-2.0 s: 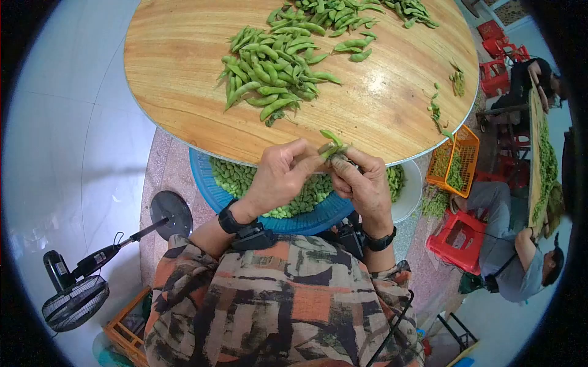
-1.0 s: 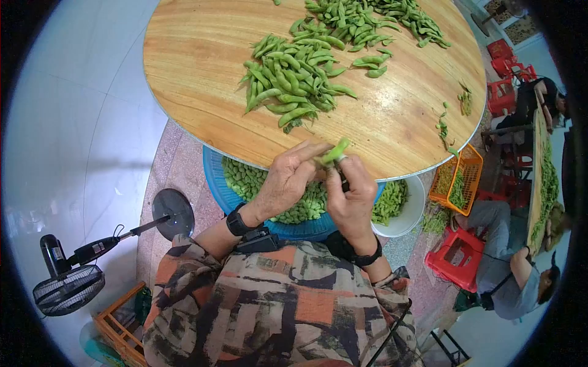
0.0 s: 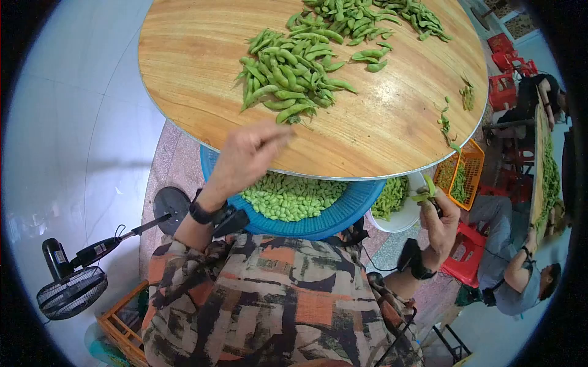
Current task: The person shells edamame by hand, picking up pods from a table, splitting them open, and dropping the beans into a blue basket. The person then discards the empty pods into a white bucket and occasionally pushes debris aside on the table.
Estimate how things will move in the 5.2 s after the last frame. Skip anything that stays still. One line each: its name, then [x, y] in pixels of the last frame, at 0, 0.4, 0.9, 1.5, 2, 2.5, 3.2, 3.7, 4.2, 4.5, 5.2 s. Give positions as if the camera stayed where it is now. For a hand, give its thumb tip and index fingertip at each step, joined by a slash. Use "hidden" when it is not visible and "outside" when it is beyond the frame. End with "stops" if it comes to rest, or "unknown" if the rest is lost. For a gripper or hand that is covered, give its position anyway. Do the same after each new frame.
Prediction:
green edamame pod: [292, 111] [286, 104] [345, 132] [345, 163] [343, 148] [331, 150] [343, 160] hidden hidden hidden hidden
withered leaf and stem scrap: [293, 120] [293, 120] [293, 120] [293, 120] [293, 120] [293, 120] [293, 120] [337, 123] [439, 127] stops
left hand: [292, 155]/[294, 147] [280, 114]/[279, 100] [331, 145]/[329, 140] [326, 169]/[330, 160] [336, 152]/[337, 143] [326, 151]/[337, 155] [320, 167]/[337, 162] [327, 152]/[343, 132] [296, 109]/[308, 95] [297, 121]/[308, 108] [331, 150]/[336, 144]
right hand: [425, 204]/[422, 192] [408, 183]/[406, 169] [355, 140]/[344, 137] [360, 157]/[345, 153] [350, 162]/[347, 151] [340, 168]/[341, 152] [354, 165]/[350, 152] [428, 197]/[428, 184] [380, 168]/[377, 156] [398, 132]/[393, 123] [352, 152]/[344, 138]

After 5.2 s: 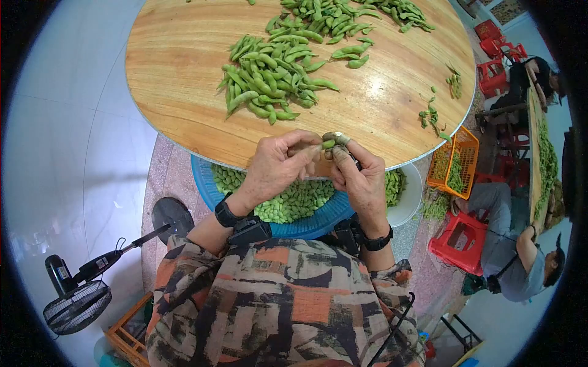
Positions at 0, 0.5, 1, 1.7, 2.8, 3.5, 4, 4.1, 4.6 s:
small green edamame pod: [328, 144] [326, 162] [321, 165] hidden hidden hidden hidden hidden hidden
short green edamame pod: [286, 116] [286, 116] [286, 116] [286, 116] [327, 160] [330, 167] [323, 160] [319, 158] hidden
left hand: [315, 149]/[320, 143] [316, 159]/[320, 164] [316, 175]/[317, 162] [300, 179]/[309, 164] [321, 171]/[321, 161] [317, 166]/[323, 152] [310, 163]/[323, 150] [307, 161]/[322, 148] [277, 152]/[285, 138]
right hand: [335, 150]/[327, 137] [337, 161]/[325, 153] [326, 177]/[322, 167] [317, 181]/[312, 167] [334, 166]/[325, 161] [341, 167]/[328, 163] [327, 174]/[324, 166] [324, 169]/[323, 159] [399, 207]/[392, 193]

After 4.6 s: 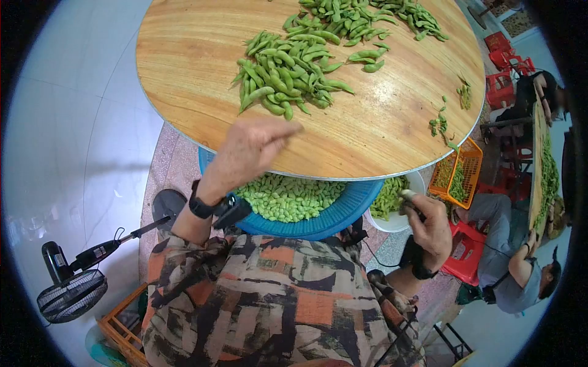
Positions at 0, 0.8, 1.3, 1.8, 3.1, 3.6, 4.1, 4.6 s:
green edamame pod: hidden hidden [308, 137] [336, 144] [343, 154] [342, 169] [343, 168] [339, 174]
left hand: [291, 151]/[299, 138] [298, 122]/[300, 109] [300, 150]/[299, 136] [326, 158]/[322, 153] [331, 164]/[333, 155] [335, 176]/[335, 177] [336, 185]/[336, 186] [338, 164]/[339, 177]
right hand: [406, 213]/[400, 199] [367, 166]/[359, 155] [357, 168]/[350, 157] [342, 160]/[330, 157] [347, 172]/[339, 162] [346, 161]/[343, 150] [341, 166]/[338, 153] [347, 162]/[343, 152]

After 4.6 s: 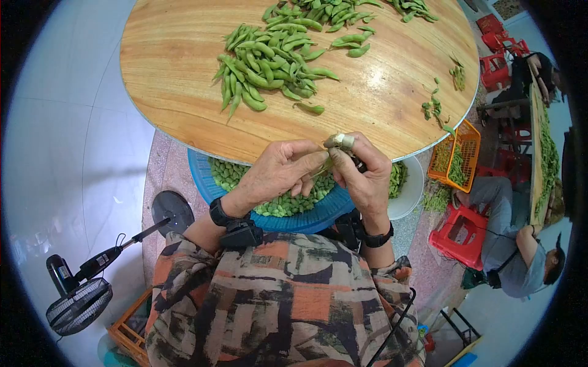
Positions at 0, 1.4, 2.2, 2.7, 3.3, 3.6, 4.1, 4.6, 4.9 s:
short blemished edamame pod: [311, 108] [311, 108] [321, 93] [323, 113] [326, 144] [326, 153] [329, 162] stops
left hand: [324, 155]/[327, 168] [315, 180]/[331, 173] [313, 115]/[315, 106] [321, 104]/[322, 93] [332, 156]/[322, 145] [330, 163]/[314, 155] [331, 171]/[315, 163] [336, 163]/[322, 157] [333, 166]/[323, 160]
right hand: [334, 151]/[329, 141] [329, 158]/[324, 143] [408, 165]/[405, 154] [371, 143]/[364, 132] [340, 158]/[334, 140] [339, 169]/[331, 148] [342, 168]/[331, 154] [344, 174]/[335, 150] [343, 169]/[336, 151]

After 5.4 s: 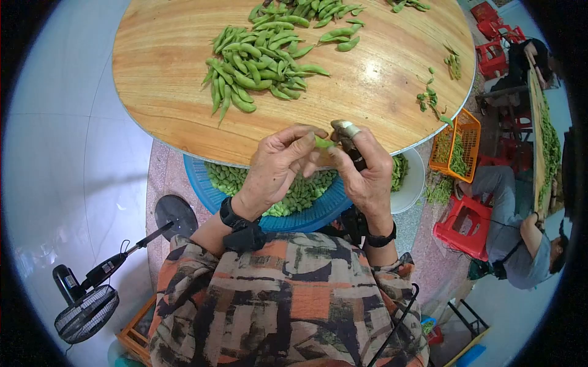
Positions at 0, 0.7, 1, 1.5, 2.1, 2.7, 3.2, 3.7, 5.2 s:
short blemished edamame pod: [322, 142] [316, 145] [314, 145] [314, 143] [315, 140] [313, 135] [318, 137] [318, 145] [355, 150]
left hand: [307, 135]/[321, 134] [311, 142]/[318, 138] [309, 137]/[320, 136] [307, 142]/[315, 139] [309, 138]/[317, 131] [305, 137]/[308, 127] [305, 140]/[311, 132] [310, 149]/[315, 138] [300, 222]/[306, 215]
right hand: [332, 149]/[335, 127] [323, 157]/[320, 137] [324, 150]/[326, 127] [319, 159]/[315, 137] [326, 146]/[333, 113] [318, 140]/[325, 117] [329, 141]/[332, 118] [321, 151]/[323, 121] [367, 146]/[346, 128]

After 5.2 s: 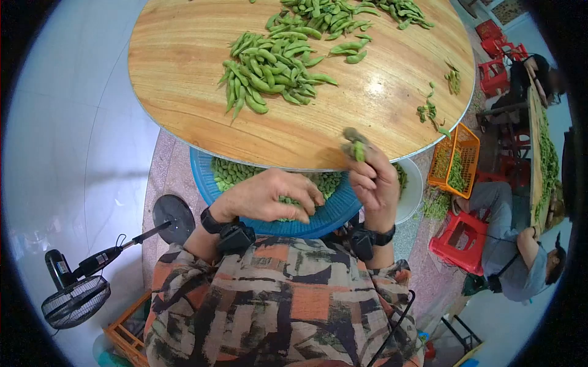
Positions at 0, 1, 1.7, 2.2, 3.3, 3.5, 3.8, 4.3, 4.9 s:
green edamame pod: hidden [320, 129] [317, 138] [314, 131] [379, 147] [419, 176] hidden hidden hidden
slender green edamame pod: hidden hidden hidden hidden hidden hidden hidden [304, 122] [325, 140]
left hand: [304, 218]/[310, 212] [313, 135]/[314, 134] [321, 142]/[317, 144] [305, 125]/[317, 130] [314, 163]/[329, 145] [293, 164]/[306, 153] [283, 103]/[290, 93] [296, 111]/[299, 113] [321, 147]/[321, 148]
right hand: [370, 149]/[351, 132] [329, 142]/[323, 126] [327, 143]/[316, 137] [322, 150]/[321, 132] [390, 157]/[391, 142] [431, 182]/[431, 169] [426, 175]/[426, 161] [336, 140]/[331, 126] [334, 142]/[333, 121]

